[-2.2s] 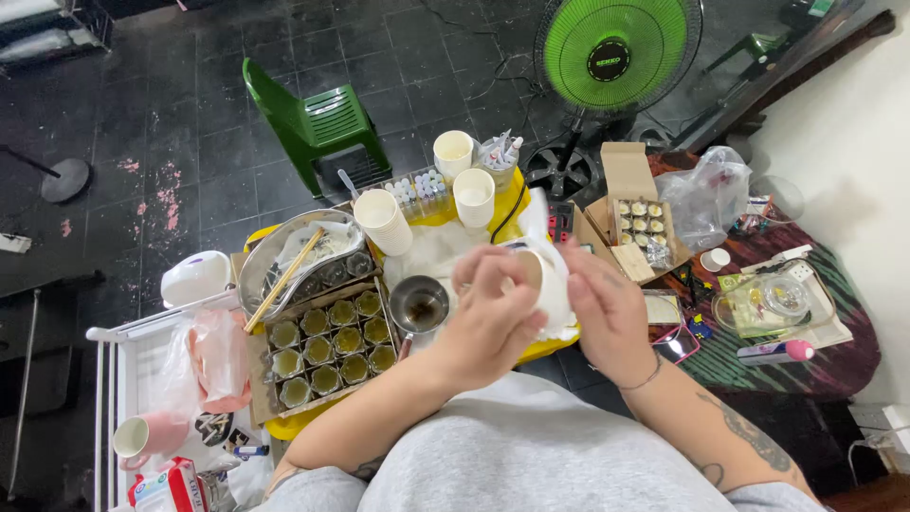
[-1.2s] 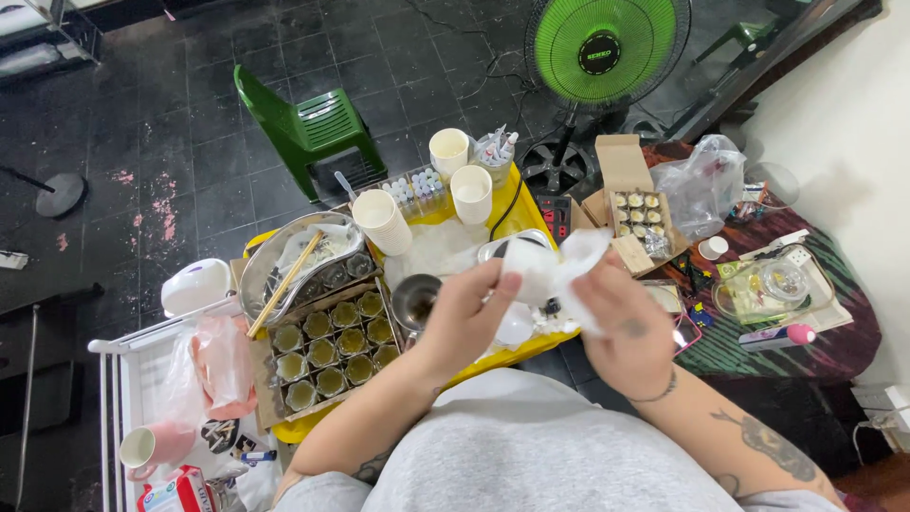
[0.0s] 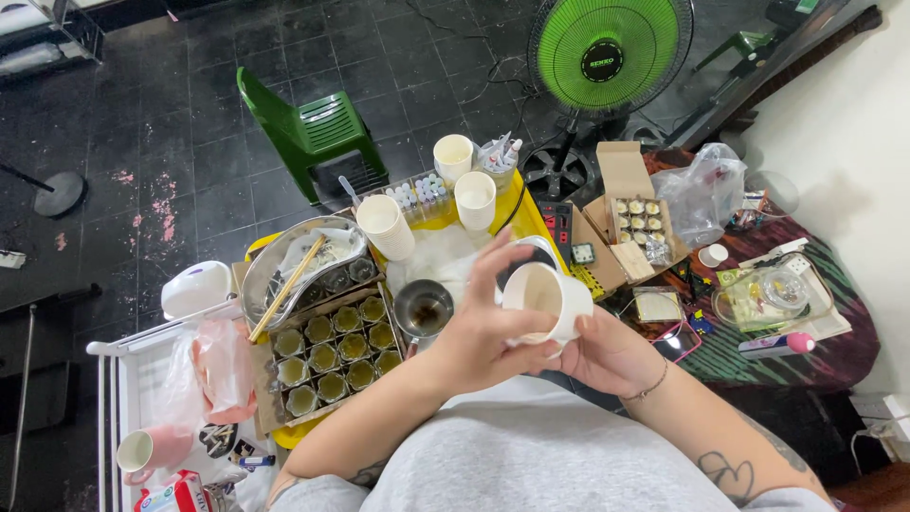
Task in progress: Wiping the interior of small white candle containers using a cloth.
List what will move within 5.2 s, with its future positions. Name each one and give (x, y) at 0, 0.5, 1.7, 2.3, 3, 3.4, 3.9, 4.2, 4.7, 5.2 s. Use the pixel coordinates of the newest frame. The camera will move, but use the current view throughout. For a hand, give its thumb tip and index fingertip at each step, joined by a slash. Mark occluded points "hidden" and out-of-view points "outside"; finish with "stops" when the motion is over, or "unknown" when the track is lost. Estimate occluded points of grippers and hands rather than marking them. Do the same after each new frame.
small white candle container: (547, 304) (524, 304) (506, 314) (516, 273) (514, 261) (511, 312) (499, 293) (502, 260) (488, 311) (488, 282)
white wiping cloth: (557, 346) (614, 261) (543, 349) (544, 269) (538, 292) (535, 297) (530, 302) (528, 305) hidden hidden
left hand: (552, 346)/(546, 321) (520, 342)/(512, 262) (523, 335)/(509, 288) (515, 312)/(493, 262) (516, 297)/(502, 251) (492, 264)/(534, 289) (454, 250)/(490, 255) (461, 253)/(518, 295) (462, 259)/(486, 308) (479, 276)/(478, 257)
right hand: (585, 313)/(525, 295) (637, 273)/(637, 257) (538, 359)/(526, 344) (545, 287)/(531, 278) (523, 294)/(519, 280) (538, 339)/(509, 327) (513, 329)/(491, 321) (516, 304)/(512, 286) (507, 339)/(478, 334) (496, 327)/(484, 298)

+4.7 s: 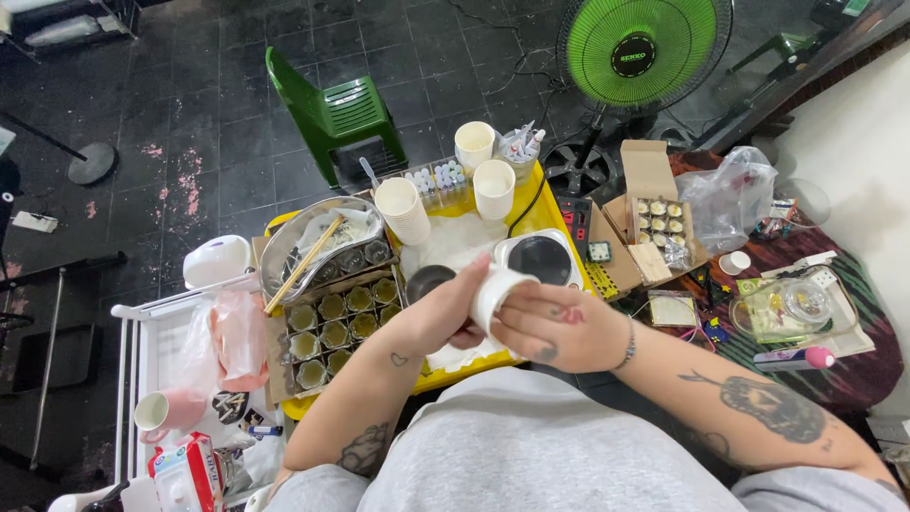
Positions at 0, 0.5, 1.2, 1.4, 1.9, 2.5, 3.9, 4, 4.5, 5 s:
small white candle container: (500, 302) (503, 274) (378, 202) (360, 181) (392, 183) (398, 194) stops
small white candle container: (493, 182) (493, 182) (493, 182) (493, 182) (493, 182) (493, 172) (530, 248) (527, 246) (560, 272) (558, 293)
white wiping cloth: hidden hidden (589, 296) (614, 295) (620, 291) (621, 293) (547, 234) (552, 231) (533, 314) (536, 252)
left hand: (476, 248)/(498, 299) (494, 266)/(494, 247) (417, 230)/(358, 198) (382, 195)/(332, 173) (412, 198)/(367, 180) (487, 200)/(494, 175) (540, 278)/(550, 250) (538, 281)/(537, 259) (553, 325)/(545, 304) (536, 327)/(523, 322)
right hand: (518, 331)/(489, 325) (507, 318)/(497, 289) (623, 289)/(601, 268) (647, 286)/(627, 269) (648, 281)/(631, 263) (646, 286)/(632, 267) (539, 292)/(528, 274) (551, 279)/(545, 253) (568, 286)/(552, 242) (546, 331)/(557, 271)

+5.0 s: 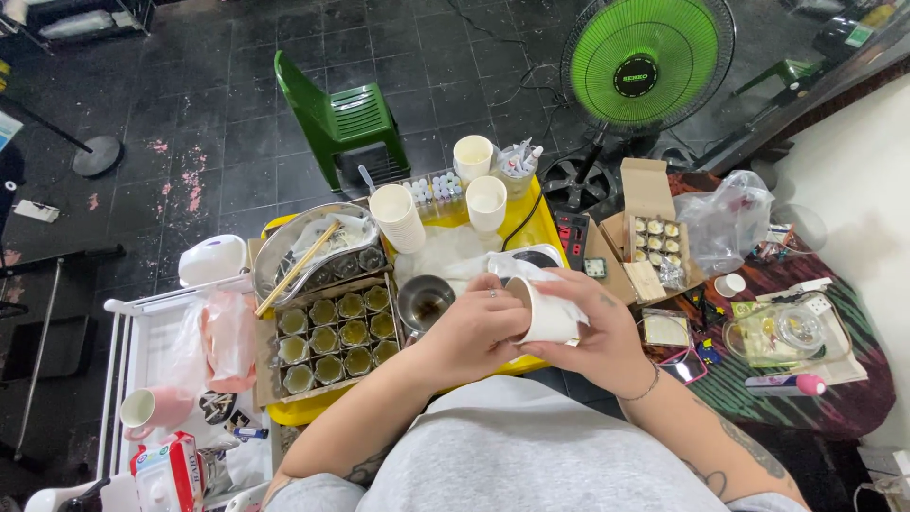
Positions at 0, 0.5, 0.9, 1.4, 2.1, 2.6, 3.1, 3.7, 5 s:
small white candle container: (543, 311) (546, 311) (539, 317) (512, 289) (504, 319) (491, 303) (480, 323) (489, 301) (502, 313)
white wiping cloth: (523, 270) (512, 272) (519, 270) (578, 301) (500, 316) (509, 307) (519, 371) (517, 353) (537, 362)
left hand: (521, 345)/(508, 339) (532, 360)/(533, 334) (536, 354)/(535, 333) (518, 337)/(503, 327) (522, 360)/(493, 288) (499, 305)/(526, 295) (484, 331)/(473, 265) (493, 319)/(489, 269) (495, 319)/(487, 278)
right hand: (530, 349)/(543, 290) (549, 341)/(535, 280) (533, 352)/(541, 291) (574, 302)/(553, 286) (521, 363)/(505, 332) (519, 322)/(499, 290) (524, 363)/(497, 349) (512, 346)/(505, 321) (518, 352)/(514, 330)

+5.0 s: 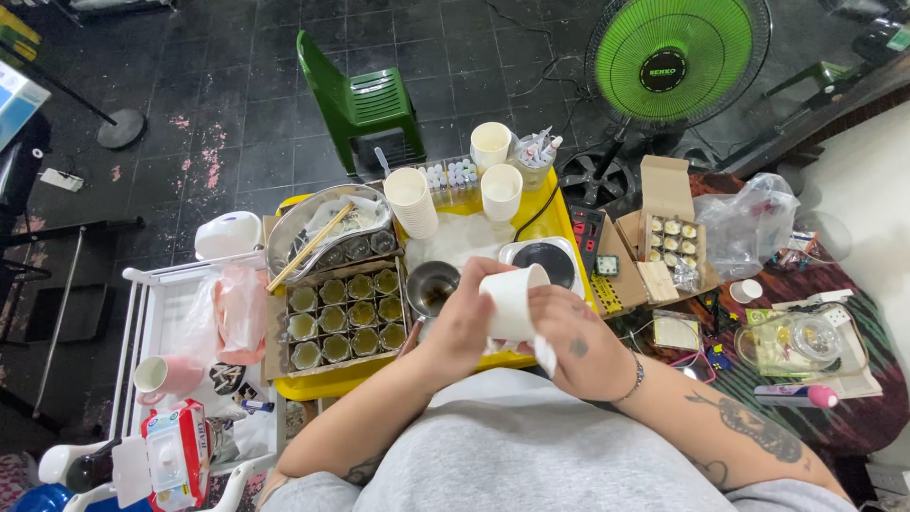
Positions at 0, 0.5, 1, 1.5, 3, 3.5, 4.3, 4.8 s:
small white candle container: (513, 302) (482, 272) (401, 172) (407, 186) stops
small white candle container: (500, 186) (500, 186) (500, 186) (500, 186) (497, 249) (513, 266) (500, 254) (520, 281)
white wiping cloth: (545, 354) (597, 306) (612, 314) (594, 331) hidden hidden hidden (603, 275)
left hand: (505, 308)/(499, 267) (452, 276)/(488, 253) (419, 194)/(381, 161) (494, 204)/(486, 164) (496, 274)/(505, 237) (510, 293)/(517, 255) (506, 282)/(496, 226) (520, 323)/(517, 234)
right hand: (526, 342)/(523, 320) (592, 326)/(598, 322) (627, 316)/(625, 305) (602, 334)/(593, 323) (499, 353)/(513, 288) (499, 344)/(516, 301) (514, 361)/(529, 284) (608, 277)/(633, 266)

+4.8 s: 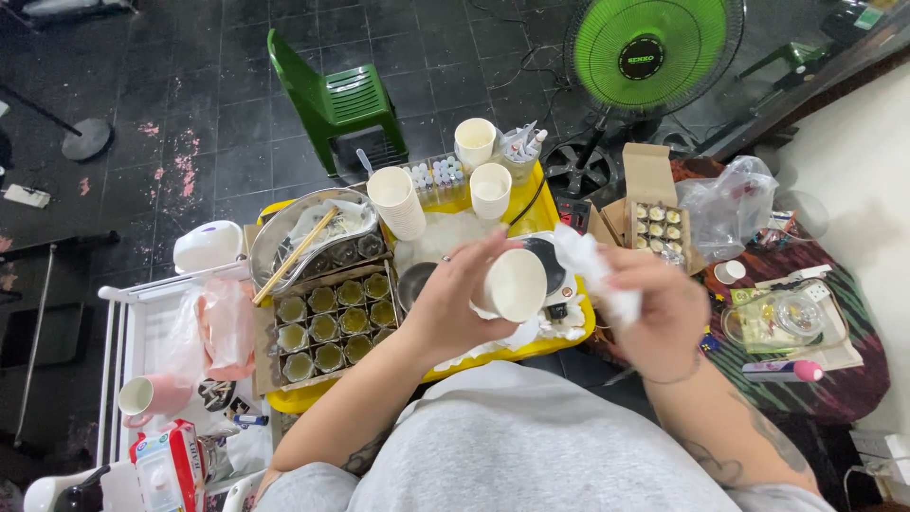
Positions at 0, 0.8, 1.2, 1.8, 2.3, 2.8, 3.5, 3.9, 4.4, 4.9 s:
small white candle container: (512, 284) (492, 291) (496, 306) (481, 289) (482, 292) (493, 271) (489, 288) (498, 277) (503, 295) (492, 312)
white wiping cloth: (594, 272) (527, 315) (519, 359) (512, 350) (506, 341) (533, 303) (526, 323) (525, 333) (524, 346) (523, 358)
left hand: (514, 324)/(506, 236) (510, 329)/(504, 284) (489, 302)/(499, 268) (486, 279)/(483, 253) (482, 299)/(477, 259) (504, 312)/(487, 254) (500, 329)/(471, 259) (457, 285)/(484, 237) (460, 264)/(497, 265) (482, 280)/(493, 263)
right hand: (600, 274)/(624, 261) (555, 303)/(509, 298) (523, 350)/(502, 336) (496, 335)/(488, 315) (499, 343)/(475, 315) (513, 307)/(505, 294) (514, 319)/(500, 294) (525, 321)/(497, 313) (523, 330)/(500, 316) (525, 337)/(503, 327)

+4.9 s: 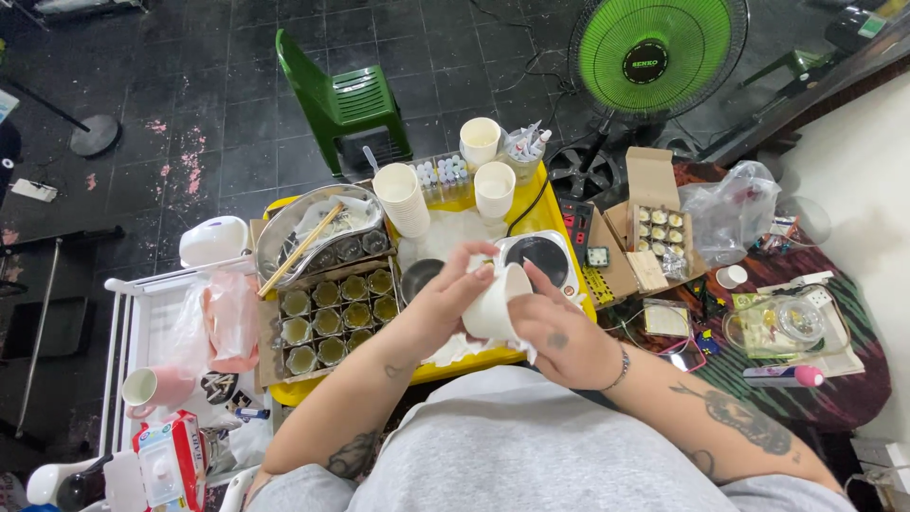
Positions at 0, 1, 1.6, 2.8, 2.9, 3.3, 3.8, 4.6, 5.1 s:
small white candle container: (496, 303) (517, 268) (531, 288) (540, 300) (546, 299) (517, 305) (545, 321) (380, 177) (380, 185)
white wiping cloth: (526, 348) (554, 257) (541, 254) (518, 275) (519, 271) (520, 292) (542, 278) (621, 293) (611, 303)
left hand: (486, 271)/(497, 255) (511, 302)/(495, 289) (523, 327)/(521, 310) (523, 338)/(530, 325) (518, 343)/(539, 323) (543, 342)/(497, 325) (518, 347)/(522, 357) (406, 192)/(392, 188) (482, 211)/(478, 197)
right hand: (528, 328)/(507, 317) (566, 283)/(559, 253) (561, 291)/(544, 266) (541, 266)/(517, 265) (544, 257)/(519, 266) (540, 285)/(523, 265) (558, 270)/(523, 280) (663, 276)/(632, 266) (648, 281)/(617, 276)

